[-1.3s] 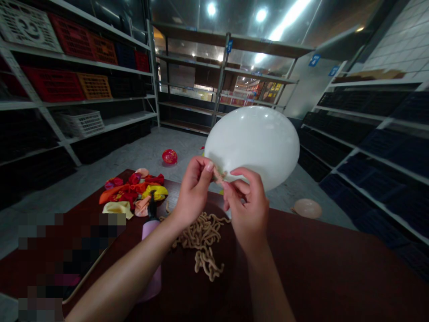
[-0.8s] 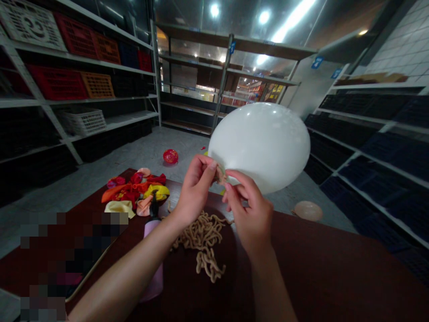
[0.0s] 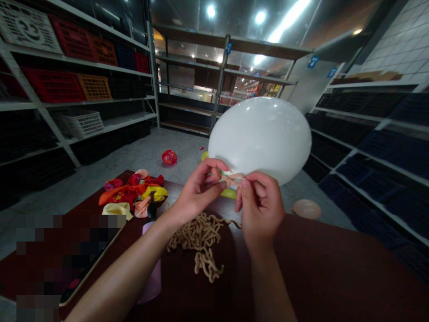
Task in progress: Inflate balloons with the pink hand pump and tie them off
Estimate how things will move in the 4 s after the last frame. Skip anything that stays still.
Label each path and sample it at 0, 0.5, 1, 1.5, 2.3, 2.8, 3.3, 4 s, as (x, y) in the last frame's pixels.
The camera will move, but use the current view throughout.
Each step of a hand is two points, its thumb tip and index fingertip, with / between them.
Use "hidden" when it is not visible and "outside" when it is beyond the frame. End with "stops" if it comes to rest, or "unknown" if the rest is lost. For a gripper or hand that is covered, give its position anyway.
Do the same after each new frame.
white balloon: (260, 140) (255, 140) (250, 150) (238, 144) (262, 150) (271, 129) (266, 135) (267, 137)
short piece of tan string: (232, 181) (225, 175) (226, 178) (226, 183) (206, 174) (221, 178) (220, 177) (229, 183)
left hand: (230, 183)/(227, 173) (227, 182)/(220, 173) (229, 184)/(226, 175) (227, 181)/(228, 181) (203, 155)/(201, 165) (218, 168)/(214, 178) (221, 164)/(215, 176) (221, 171)/(214, 171)
right hand: (243, 182)/(245, 180) (229, 183)/(230, 176) (230, 179)/(226, 182) (230, 179)/(223, 182) (213, 189)/(209, 192) (226, 183)/(222, 182) (229, 184)/(223, 175) (233, 188)/(229, 185)

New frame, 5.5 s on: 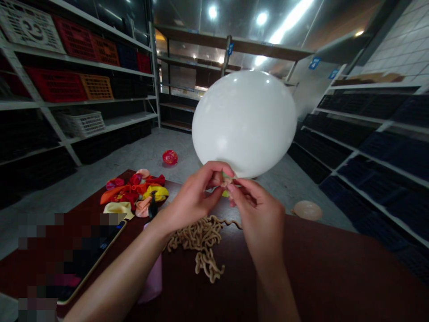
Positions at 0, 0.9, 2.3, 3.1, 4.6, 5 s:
white balloon: (244, 123) (234, 148) (232, 159) (235, 151) (229, 164) (225, 157)
short piece of tan string: (227, 182) (226, 183) (228, 196) (227, 189) (230, 182) (227, 190)
left hand: (227, 189)/(232, 176) (218, 182)/(226, 168) (222, 193)/(225, 180) (219, 199)/(223, 185) (225, 177)/(222, 191) (224, 176)/(223, 188)
right hand: (231, 185)/(230, 181) (227, 180)/(225, 191) (225, 181)/(224, 200) (228, 188)/(219, 185) (234, 182)/(234, 179) (233, 183)/(230, 185)

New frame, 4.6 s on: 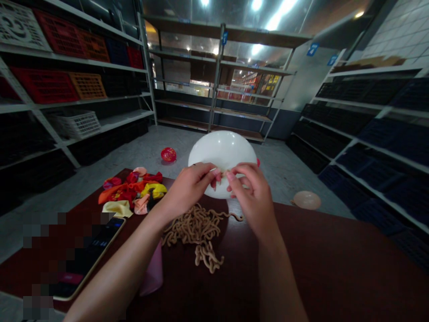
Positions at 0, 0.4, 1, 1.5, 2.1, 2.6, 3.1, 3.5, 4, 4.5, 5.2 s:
white balloon: (223, 157) (219, 151) (222, 137) (219, 149) (223, 149) (227, 145) (231, 142) (221, 134) (220, 146) (214, 164) (221, 145)
short piece of tan string: (224, 175) (221, 183) (228, 183) (224, 182) (222, 182) (221, 181) (225, 190) (218, 192) (228, 179) (232, 183) (227, 186)
left hand: (218, 171)/(216, 184) (218, 170)/(218, 181) (221, 171)/(223, 182) (219, 166)/(221, 179) (214, 161)/(217, 173) (216, 161)/(216, 173) (222, 166)/(224, 179) (218, 164)/(220, 177) (225, 176)/(224, 182) (227, 182)/(228, 189) (223, 181)/(222, 182)
right hand: (228, 175)/(228, 172) (227, 177)/(225, 178) (229, 176)/(228, 177) (227, 172)/(221, 180) (224, 182)/(221, 189) (228, 186)/(225, 195) (227, 172)/(230, 167) (224, 171)/(219, 181) (234, 167)/(233, 180) (234, 174)/(234, 184) (227, 181)/(226, 188)

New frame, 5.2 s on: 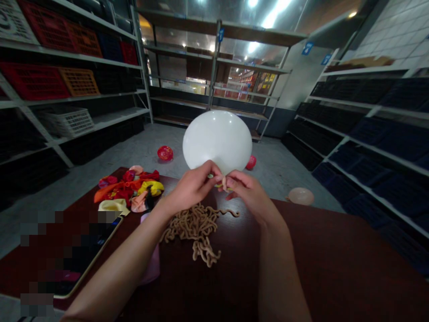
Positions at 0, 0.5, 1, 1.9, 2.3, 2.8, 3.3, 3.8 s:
white balloon: (217, 142) (220, 154) (218, 157) (222, 141) (213, 147) (221, 138) (217, 144) (227, 135)
short piece of tan string: (223, 182) (223, 177) (221, 179) (234, 169) (229, 172) (224, 172) (223, 172) (225, 169)
left hand: (220, 177)/(219, 178) (222, 175)/(218, 177) (222, 169)/(218, 171) (222, 173)/(231, 167) (217, 172)/(221, 170) (215, 166)/(217, 169) (216, 168)/(217, 174) (226, 174)/(230, 167)
right hand: (223, 178)/(222, 184) (220, 174)/(216, 176) (214, 182)/(213, 184) (224, 168)/(222, 174) (224, 171)/(223, 169) (222, 171)/(217, 167) (225, 172)/(218, 171) (226, 169)/(224, 167)

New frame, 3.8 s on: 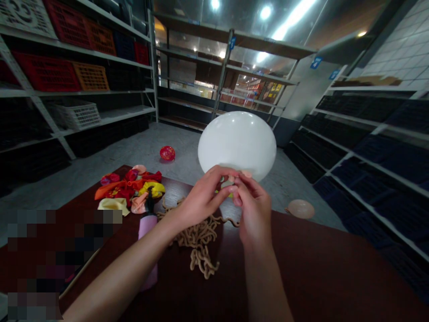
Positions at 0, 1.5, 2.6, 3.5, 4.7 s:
white balloon: (237, 145) (249, 154) (218, 129) (184, 166) (184, 166)
pale yellow balloon: (112, 205) (112, 205) (112, 205) (104, 216) (140, 244)
short piece of tan string: (232, 179) (207, 175) hidden hidden hidden
left hand: (233, 184)/(238, 177) (199, 153)/(200, 162) (228, 168)/(232, 160) (111, 224)/(118, 213) (131, 240)/(136, 235)
right hand: (233, 179)/(231, 177) (214, 185)/(211, 189) (261, 188)/(252, 186) (209, 249)/(205, 244) (122, 255)/(130, 246)

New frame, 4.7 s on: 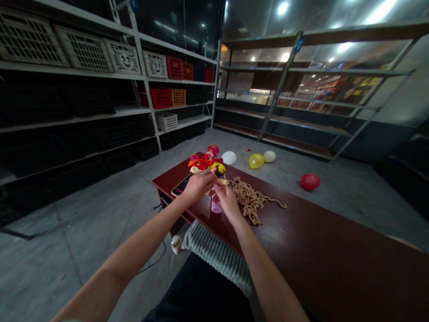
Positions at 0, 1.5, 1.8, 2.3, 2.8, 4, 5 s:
pale yellow balloon: (222, 182) (198, 171) (198, 167) (220, 156) (228, 163) (237, 166) (228, 169)
pink hand pump: (217, 202) (216, 192) (221, 190) (264, 189) (258, 200) (264, 200) (254, 197)
left hand: (217, 180)/(218, 180) (207, 172)/(207, 167) (204, 166)/(204, 160) (228, 155)/(227, 148) (231, 161)/(233, 158) (244, 164)/(249, 163) (236, 157)/(242, 165)
right hand: (215, 184)/(214, 186) (213, 196)/(220, 182) (221, 193)/(223, 182) (273, 192)/(264, 185) (266, 198)/(258, 193) (269, 197)/(260, 191) (254, 206)/(254, 191)

